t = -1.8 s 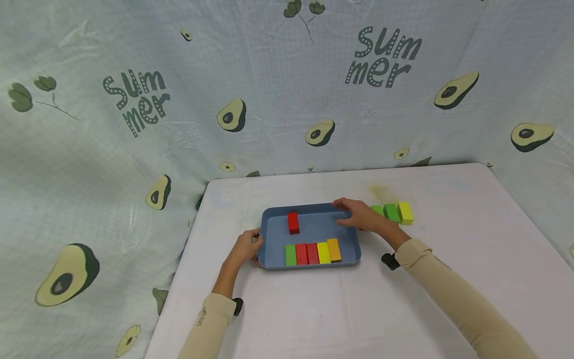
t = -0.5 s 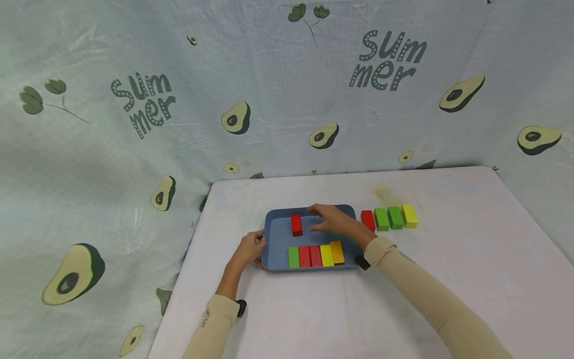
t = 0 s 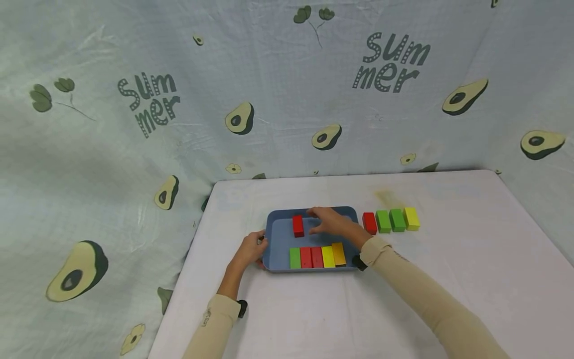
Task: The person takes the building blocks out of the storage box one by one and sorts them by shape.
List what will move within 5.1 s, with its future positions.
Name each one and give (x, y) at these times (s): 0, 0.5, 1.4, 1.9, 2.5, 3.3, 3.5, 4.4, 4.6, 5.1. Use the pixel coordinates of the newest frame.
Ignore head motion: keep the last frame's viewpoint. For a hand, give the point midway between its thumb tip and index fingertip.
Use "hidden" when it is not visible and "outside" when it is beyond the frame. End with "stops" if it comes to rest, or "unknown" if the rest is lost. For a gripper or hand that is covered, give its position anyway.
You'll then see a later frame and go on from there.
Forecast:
thick red block: (299, 225) (299, 225) (298, 225) (297, 226) (301, 223) (318, 220) (320, 220) (332, 215) (333, 215) (339, 215)
right hand: (304, 224) (300, 225) (297, 226) (296, 226) (300, 222) (317, 219) (319, 219) (331, 215) (332, 215) (338, 215)

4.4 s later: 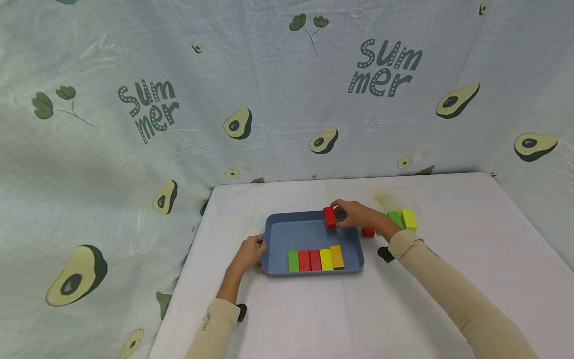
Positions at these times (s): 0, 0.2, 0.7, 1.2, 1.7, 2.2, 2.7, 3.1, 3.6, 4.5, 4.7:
thick red block: (330, 217) (331, 218) (337, 217) (342, 215) (353, 214) (362, 215) (377, 212) (386, 212) (398, 209) (417, 209) (420, 210)
right hand: (329, 217) (330, 218) (336, 217) (341, 215) (352, 215) (362, 215) (377, 212) (386, 212) (398, 210) (417, 210) (420, 211)

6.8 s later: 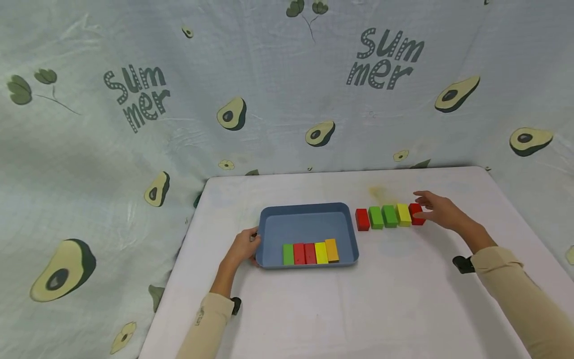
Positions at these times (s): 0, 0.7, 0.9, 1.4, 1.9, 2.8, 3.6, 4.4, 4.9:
right hand: (410, 206) (381, 212) (373, 214) (359, 216) (348, 221) (327, 241) (326, 249) stops

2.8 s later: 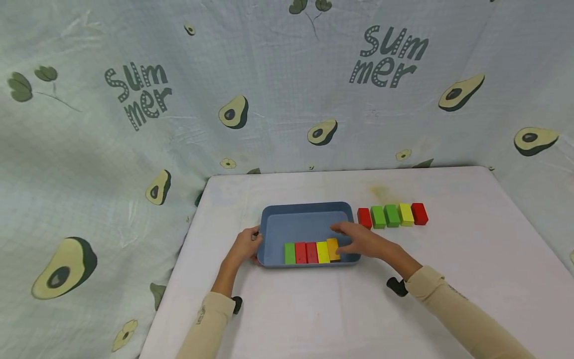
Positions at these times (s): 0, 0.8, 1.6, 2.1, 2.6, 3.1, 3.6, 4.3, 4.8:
flat orange block: (333, 248) (334, 248) (333, 249) (332, 248) (334, 243) (339, 239) (352, 232) (369, 244) (368, 251)
right hand: (329, 240) (328, 248) (332, 250) (331, 249) (332, 245) (337, 240) (351, 233) (368, 245) (367, 252)

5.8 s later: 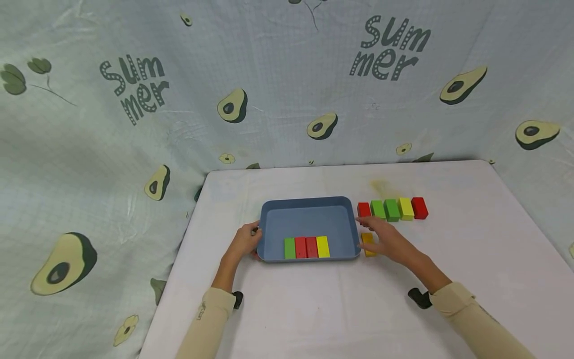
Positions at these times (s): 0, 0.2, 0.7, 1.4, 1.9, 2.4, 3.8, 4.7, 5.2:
flat yellow block: (323, 246) (323, 246) (323, 246) (323, 246) (322, 246) (323, 245) (331, 237) (364, 232) (381, 233)
right hand: (353, 234) (346, 234) (329, 240) (322, 245) (322, 245) (322, 245) (329, 238) (363, 233) (379, 233)

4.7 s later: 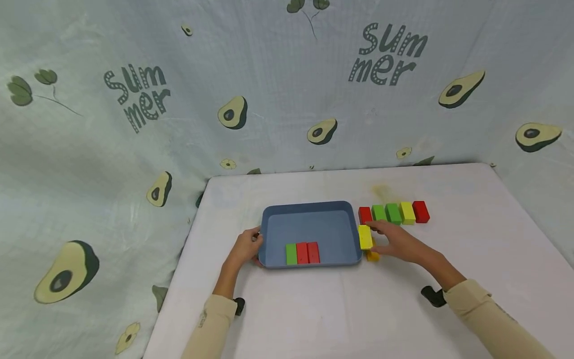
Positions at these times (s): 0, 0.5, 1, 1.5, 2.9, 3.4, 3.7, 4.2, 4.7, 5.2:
flat yellow block: (365, 237) (382, 238) (384, 245) stops
right hand: (364, 238) (380, 237) (383, 245) (384, 248) (336, 234) (325, 246) (321, 249) (314, 250) stops

